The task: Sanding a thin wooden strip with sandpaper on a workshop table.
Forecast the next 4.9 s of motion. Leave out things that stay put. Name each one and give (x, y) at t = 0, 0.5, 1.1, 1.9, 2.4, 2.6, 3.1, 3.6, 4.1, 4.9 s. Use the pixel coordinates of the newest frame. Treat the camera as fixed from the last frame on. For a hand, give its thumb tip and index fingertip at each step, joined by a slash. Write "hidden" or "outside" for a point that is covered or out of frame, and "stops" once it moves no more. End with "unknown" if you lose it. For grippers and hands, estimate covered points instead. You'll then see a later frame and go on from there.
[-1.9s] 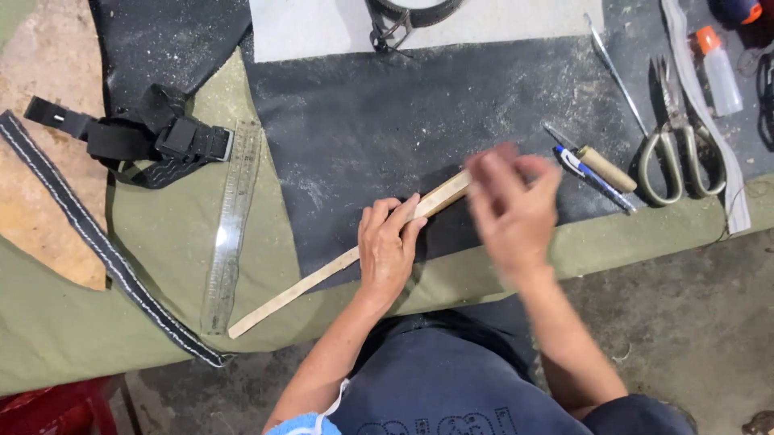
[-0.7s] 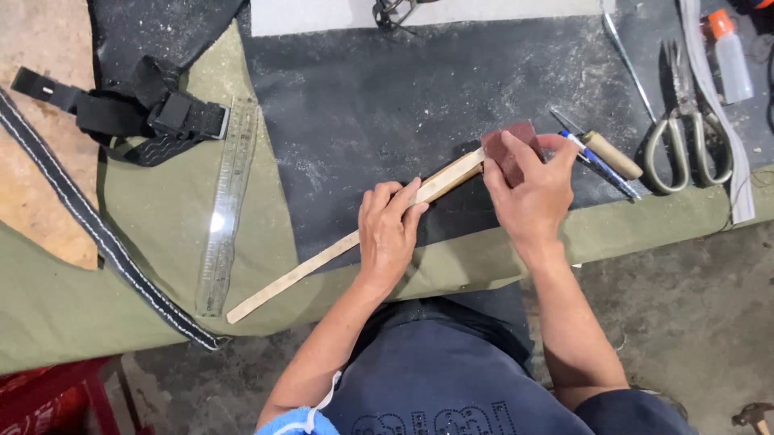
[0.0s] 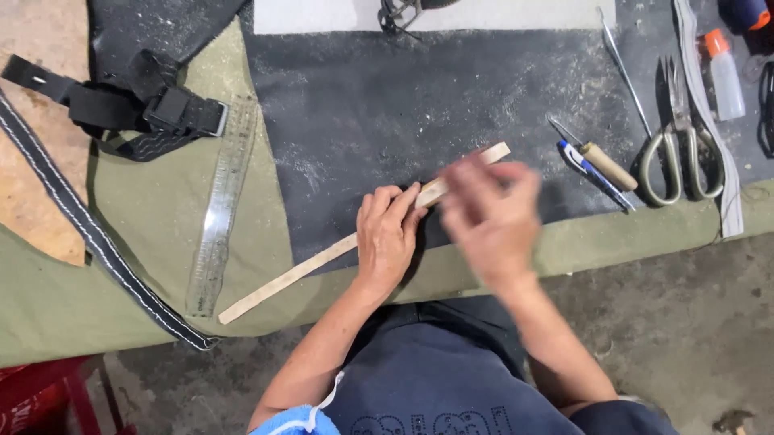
reddish-brown sandpaper: (466, 176) (512, 158) (503, 159) (460, 181) (483, 167) (496, 166) (524, 151) (541, 145) (468, 173) (439, 185)
left hand: (426, 209)/(417, 188) (425, 211)/(418, 190) (425, 209)/(418, 188) (424, 209)/(417, 188) (423, 209)/(417, 190) (420, 213)/(416, 193) (416, 210)/(408, 190) (415, 214)/(412, 204) (407, 209)/(412, 210) (414, 214)/(397, 204)
right hand: (450, 200)/(458, 172) (494, 174)/(511, 150) (487, 175)/(500, 151) (449, 203)/(457, 179) (470, 187)/(477, 160) (481, 185)/(494, 157) (508, 163)/(534, 128) (518, 149)/(561, 125) (460, 186)/(499, 141) (422, 195)/(442, 152)

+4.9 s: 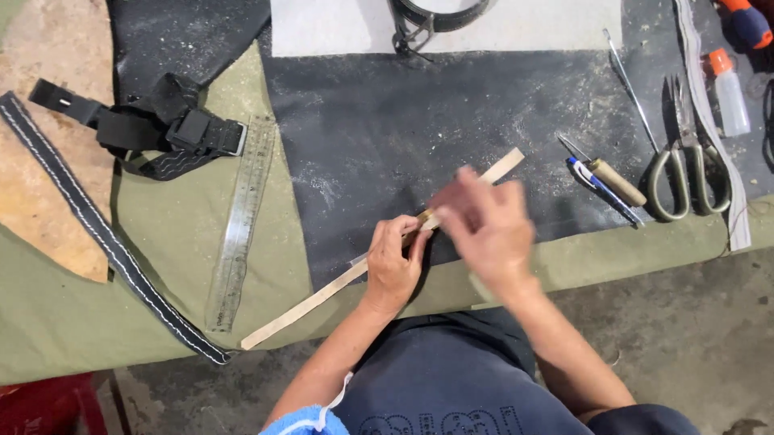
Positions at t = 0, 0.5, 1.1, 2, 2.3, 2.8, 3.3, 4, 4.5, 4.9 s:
thin pale strip: (386, 250) (389, 252) (396, 244) (415, 231) (430, 222) (433, 218) stops
reddish-brown sandpaper: (455, 203) (516, 170) (547, 188) (525, 205) (465, 208) (518, 167) (473, 194) (514, 166) (485, 184) (510, 163)
left hand: (430, 231)/(414, 222) (433, 232)/(419, 227) (452, 218)/(442, 207) (424, 234)/(424, 222) (443, 222)/(437, 201) (446, 220)/(425, 200) (447, 220)/(422, 202) (447, 223)/(424, 208) stops
right hand: (438, 212)/(458, 172) (488, 176)/(489, 167) (544, 180)/(569, 148) (520, 200)/(542, 168) (453, 220)/(474, 179) (501, 169)/(529, 133) (455, 204)/(475, 171) (496, 169)/(524, 134) (459, 189)/(483, 159) (492, 163)/(518, 131)

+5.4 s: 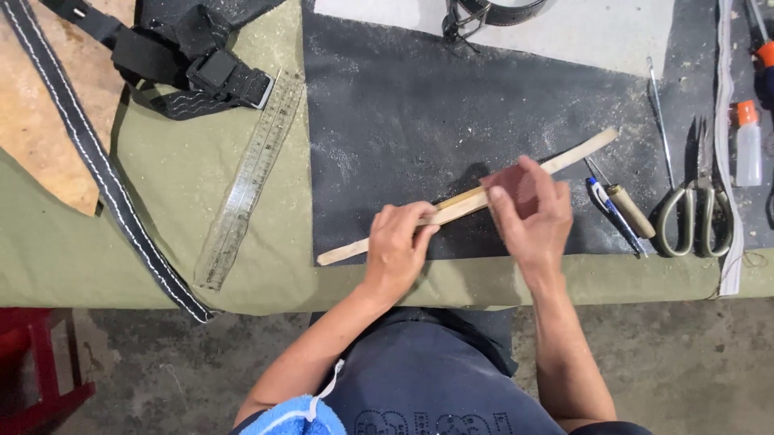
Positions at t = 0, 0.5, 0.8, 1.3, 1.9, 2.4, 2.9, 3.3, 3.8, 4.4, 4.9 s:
thin pale strip: (472, 203) (512, 185) (510, 182) (511, 179) (524, 169) (525, 173) (522, 168) (523, 173) (523, 170) stops
reddish-brown sandpaper: (512, 191) (553, 172) (538, 170) (497, 193) (484, 195) (541, 170) (502, 186) (471, 217) (548, 177) (554, 169) (484, 211)
left hand: (436, 227)/(433, 211) (459, 212)/(457, 194) (456, 215)/(453, 191) (461, 210)/(455, 180) (445, 218)/(439, 193) (448, 220)/(441, 199) (450, 221)/(442, 204) stops
right hand: (498, 189)/(524, 160) (537, 171)/(570, 146) (525, 167)/(556, 141) (484, 194)/(509, 165) (463, 203)/(489, 170) (521, 174)/(556, 143) (483, 188)/(507, 163) (447, 231)/(480, 186) (525, 184)/(559, 154) (535, 176)/(562, 147) (461, 228)/(482, 191)

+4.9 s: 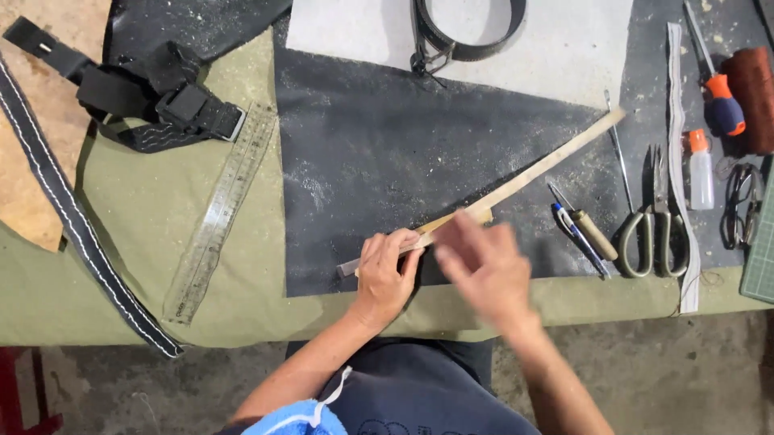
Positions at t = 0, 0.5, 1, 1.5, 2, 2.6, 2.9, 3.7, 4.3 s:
thin pale strip: (495, 197) (493, 204) (492, 200) (497, 195) (502, 192) (525, 195) (540, 194) (546, 190) (561, 197)
reddish-brown sandpaper: (458, 239) (513, 218) (480, 227) (476, 222) (509, 212) (510, 210) (501, 209) (458, 226) (491, 216)
left hand: (420, 247)/(414, 236) (422, 250)/(415, 239) (422, 250)/(416, 237) (417, 248)/(415, 238) (415, 250)/(414, 241) (431, 244)/(431, 232) (436, 245)/(434, 231) (436, 244)/(430, 227) (430, 238)/(424, 224)
right hand: (437, 255)/(457, 219) (499, 224)/(519, 195) (462, 235)/(485, 205) (462, 233)/(474, 203) (497, 217)/(523, 188) (491, 217)/(518, 190) (480, 220)/(508, 193) (439, 240)/(463, 202) (469, 222)/(494, 192)

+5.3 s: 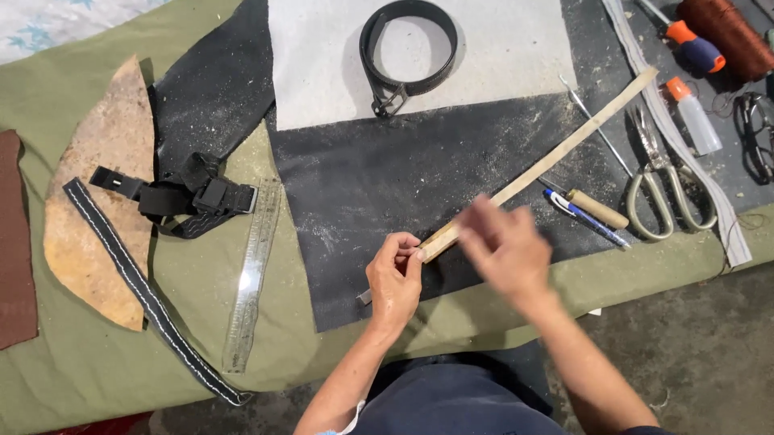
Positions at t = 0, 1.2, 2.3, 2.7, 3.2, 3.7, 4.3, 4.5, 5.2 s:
thin pale strip: (539, 168) (532, 167) (493, 193) (480, 226) (421, 275) (391, 285) (404, 291) (408, 284) (401, 288)
reddish-brown sandpaper: (479, 221) (464, 232) (482, 239) (479, 236) (460, 251) (554, 202) (557, 179) (476, 271) (472, 282)
left hand: (422, 252)/(418, 245) (413, 259)/(402, 238) (427, 288)/(439, 297) (388, 318)/(390, 340) (413, 282)/(416, 304) (384, 294)/(394, 314) (388, 310)/(396, 334) (400, 294)/(409, 315) (395, 301)/(402, 322)
right hand: (459, 234)/(475, 200) (445, 252)/(476, 196) (477, 237)/(475, 225) (467, 234)/(464, 226) (448, 252)/(442, 244) (539, 203)/(547, 190) (547, 177)/(551, 165) (470, 278)/(466, 291) (475, 279)/(459, 261)

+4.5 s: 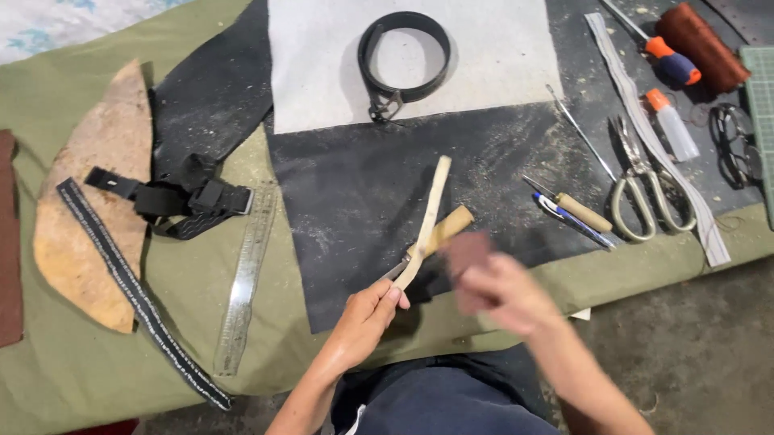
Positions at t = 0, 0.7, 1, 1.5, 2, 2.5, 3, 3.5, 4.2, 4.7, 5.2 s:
thin pale strip: (403, 282) (396, 286) (400, 307) (414, 306) (411, 290) (419, 270) (422, 273) (421, 270) (424, 287) (408, 277) (440, 266)
reddish-brown sandpaper: (469, 268) (466, 279) (477, 229) (440, 302) (521, 208) (469, 231) (465, 224) (505, 199) (467, 240) (484, 253) (449, 274)
left hand: (395, 291)/(403, 311) (389, 298)/(397, 319) (390, 320)/(391, 345) (405, 313)/(412, 334) (404, 298)/(413, 317) (412, 282)/(422, 299) (413, 288)/(423, 306) (410, 286)/(420, 304) (410, 305)/(411, 329) (402, 291)/(402, 315) (428, 286)/(418, 301)
right hand: (463, 275)/(460, 288) (468, 275)/(452, 259) (467, 230)/(463, 219) (430, 306)/(415, 296) (498, 209)/(519, 189) (460, 223)/(479, 227) (463, 215)/(483, 220) (499, 189)/(519, 197) (460, 234)/(454, 234) (485, 252)/(480, 250) (440, 269)/(437, 252)

